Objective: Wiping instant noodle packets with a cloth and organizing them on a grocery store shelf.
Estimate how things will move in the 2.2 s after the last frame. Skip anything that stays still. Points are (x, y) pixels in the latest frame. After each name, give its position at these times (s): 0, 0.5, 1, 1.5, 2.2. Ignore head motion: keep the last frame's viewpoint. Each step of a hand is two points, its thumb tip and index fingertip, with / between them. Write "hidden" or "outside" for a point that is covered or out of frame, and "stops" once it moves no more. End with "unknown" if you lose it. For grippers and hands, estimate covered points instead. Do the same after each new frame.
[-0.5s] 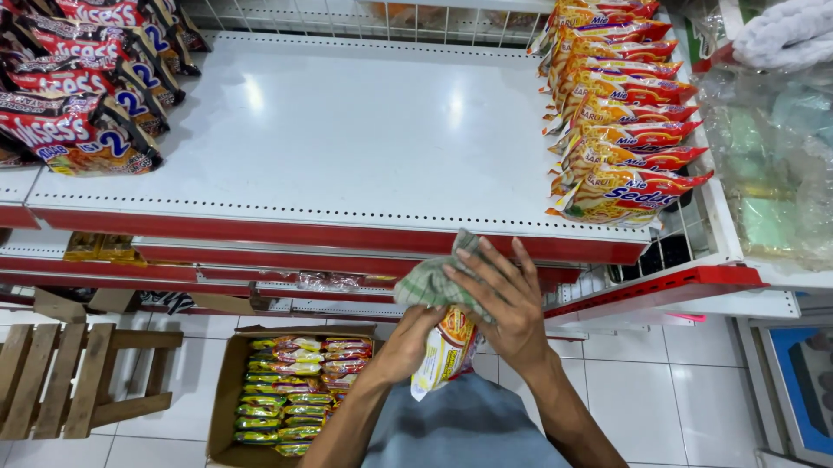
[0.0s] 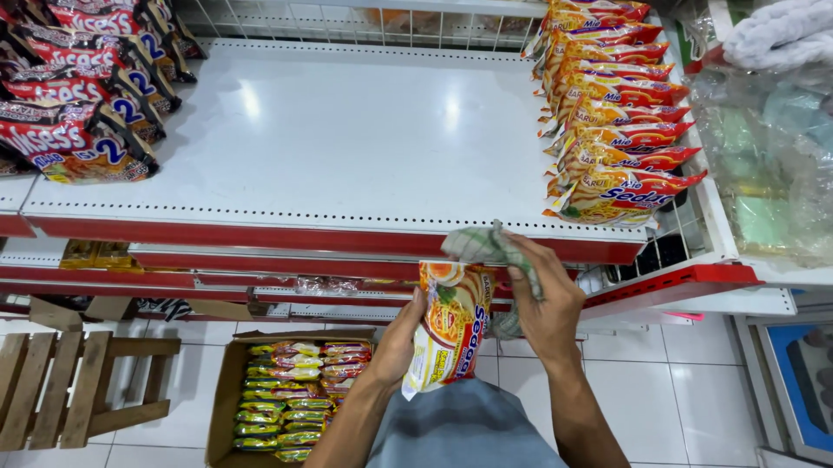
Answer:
orange and white instant noodle packet: (449, 325) (435, 326) (445, 318) (438, 326) (442, 303)
green checked cloth: (492, 260) (440, 287) (501, 284) (410, 284) (513, 302)
left hand: (417, 290)/(462, 290) (407, 283)/(428, 243) (406, 277)/(434, 237) (420, 287)/(447, 264) (393, 259)/(409, 212)
right hand: (500, 270)/(503, 241) (457, 314)/(456, 274) (527, 298)/(523, 258) (422, 308)/(420, 264) (534, 301)/(521, 264)

